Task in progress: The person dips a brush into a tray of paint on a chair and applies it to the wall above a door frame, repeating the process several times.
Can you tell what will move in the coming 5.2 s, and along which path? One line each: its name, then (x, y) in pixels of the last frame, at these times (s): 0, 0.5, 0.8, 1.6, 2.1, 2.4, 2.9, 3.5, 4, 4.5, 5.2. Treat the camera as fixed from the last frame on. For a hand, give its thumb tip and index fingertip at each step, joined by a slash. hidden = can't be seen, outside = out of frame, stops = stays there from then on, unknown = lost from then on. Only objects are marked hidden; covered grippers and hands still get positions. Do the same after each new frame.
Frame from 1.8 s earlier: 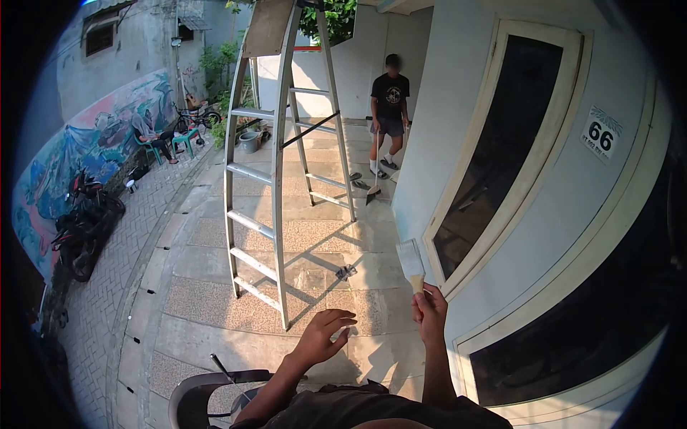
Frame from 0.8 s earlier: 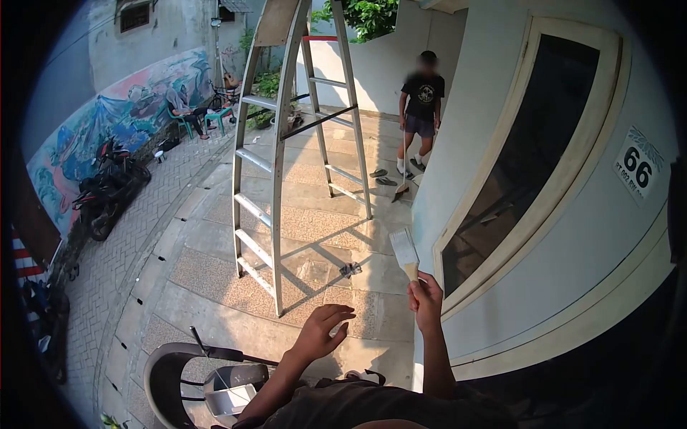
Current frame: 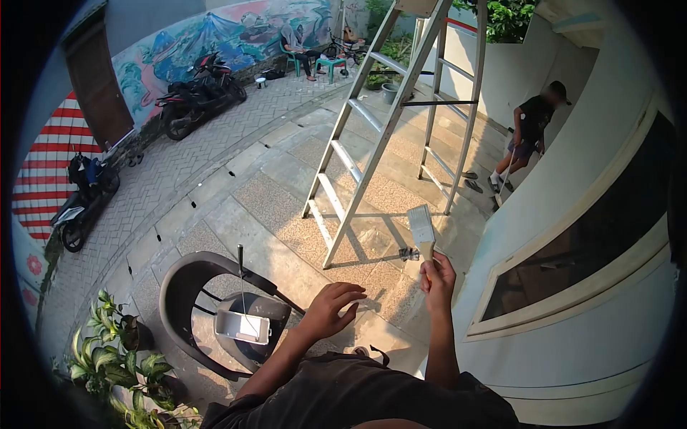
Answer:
paintbrush with pale handle: (424, 239) (318, 219) (255, 229) (221, 293) (210, 314) (217, 320) (219, 322) (220, 323) (216, 320) (217, 297) (277, 265)
left hand: (355, 307)/(364, 296) (262, 301)/(264, 289) (222, 306)/(221, 295) (200, 357)/(194, 358) (212, 362)/(212, 370) (212, 364)/(212, 369) (211, 362)/(210, 369) (212, 362)/(210, 369) (214, 364)/(211, 369) (213, 365)/(211, 371) (229, 318)/(231, 317)
right hand: (426, 262)/(427, 252) (326, 243)/(326, 233) (265, 248)/(265, 239) (231, 295)/(230, 292) (210, 311)/(209, 308) (215, 319)/(216, 318) (217, 322)/(218, 319) (219, 322)/(219, 320) (217, 318)/(217, 316) (227, 288)/(228, 289) (300, 270)/(295, 269)

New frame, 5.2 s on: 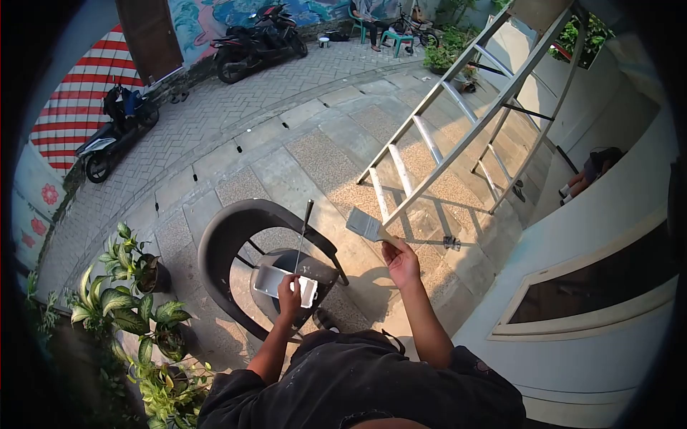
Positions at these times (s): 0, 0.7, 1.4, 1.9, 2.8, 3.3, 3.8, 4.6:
paintbrush with pale handle: (376, 231) (499, 301) (504, 311) (477, 306) (449, 388) (407, 385) (313, 326) (291, 283)
left hand: (296, 279)/(297, 277) (393, 287)/(394, 282) (404, 272)/(408, 270) (367, 259)/(371, 256) (335, 367)/(342, 365) (295, 357)/(300, 356) (224, 298)/(228, 297) (220, 300)/(223, 309)
right hand: (401, 241)/(394, 238) (512, 322)/(507, 315) (512, 337)/(510, 327) (485, 337)/(483, 326) (451, 416)/(451, 406) (419, 409)/(417, 401) (333, 353)/(331, 344) (288, 281)/(290, 281)

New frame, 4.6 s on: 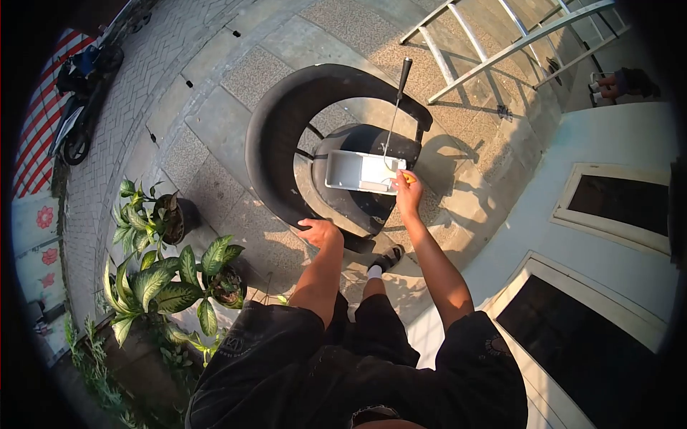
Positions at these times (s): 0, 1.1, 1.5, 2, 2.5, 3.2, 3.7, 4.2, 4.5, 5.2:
paintbrush with pale handle: (401, 173) (346, 171) (349, 184) (378, 166) (384, 169) (415, 194) (489, 260) (561, 368) (567, 426) hidden
left hand: (300, 222)/(302, 231) (302, 225)/(300, 234) (302, 224)/(300, 233) (301, 224)/(300, 234) (301, 225)/(302, 235) (299, 216)/(301, 225) (362, 232)/(364, 233) (508, 312)/(507, 308) (554, 372)/(555, 371) (564, 423)/(562, 425)
right hand: (399, 171)/(397, 170) (346, 172)/(347, 169) (351, 186)/(350, 182) (375, 163)/(377, 163) (381, 167)/(383, 167) (428, 217)/(425, 208) (470, 284)/(479, 269) (535, 383)/(546, 377) outside unknown

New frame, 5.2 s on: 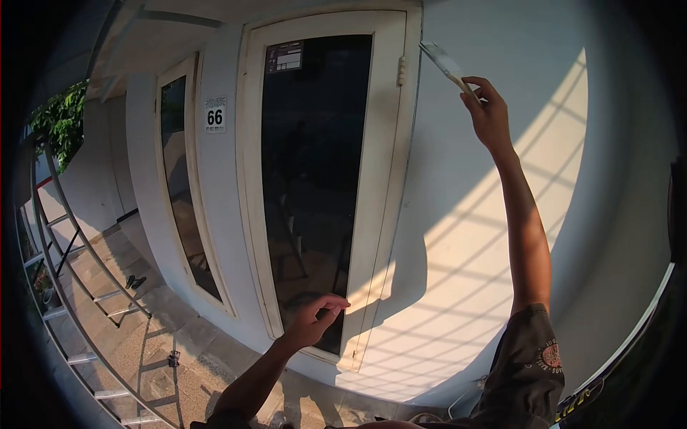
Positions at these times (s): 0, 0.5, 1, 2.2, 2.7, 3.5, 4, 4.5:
paintbrush with pale handle: (448, 68) (385, 16) hidden hidden (414, 2) outside outside hidden
left hand: (338, 309)/(345, 303) (263, 282)/(271, 279) (269, 266)/(276, 262) (268, 246)/(274, 243) (280, 242)/(286, 238) (304, 246)/(312, 246) (331, 248)/(338, 250) (333, 246)/(340, 250)
right hand: (463, 94)/(464, 82) (396, 30)/(395, 19) (385, 8)/outside (323, 14)/(325, 9) (412, 8)/(422, 6) outside outside outside

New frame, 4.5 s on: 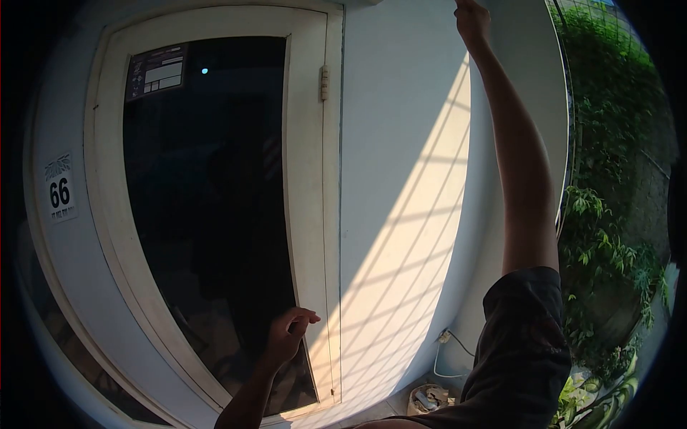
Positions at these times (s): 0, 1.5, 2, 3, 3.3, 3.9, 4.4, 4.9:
left hand: (307, 318)/(314, 317) (289, 330)/(297, 328) (263, 339)/(271, 337) (275, 336)/(283, 334) (276, 334)/(284, 333) (266, 341)/(273, 337) (190, 373)/(197, 370) (123, 410)/(127, 405)
right hand: (461, 0)/outside outside (462, 5)/(459, 0) outside outside outside outside (138, 3)/outside

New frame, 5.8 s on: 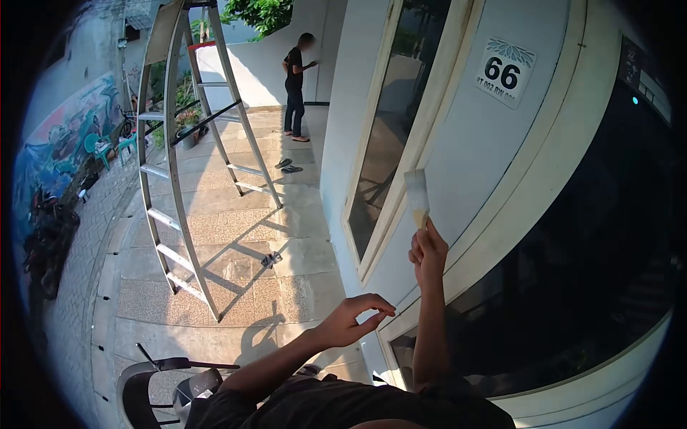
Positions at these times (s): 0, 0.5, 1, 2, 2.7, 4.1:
paintbrush with pale handle: (419, 206) (407, 279) (375, 263) (249, 254) (248, 225) (132, 281)
left hand: (380, 316)/(391, 312) (428, 385)/(421, 383) (410, 415)/(421, 399) (281, 355)/(296, 342) (273, 285)/(275, 279) (160, 287)/(160, 283)
right hand: (420, 229)/(421, 213) (417, 304)/(413, 285) (389, 293)/(384, 272) (256, 271)/(255, 260) (259, 239)/(256, 235) (141, 272)/(141, 279)

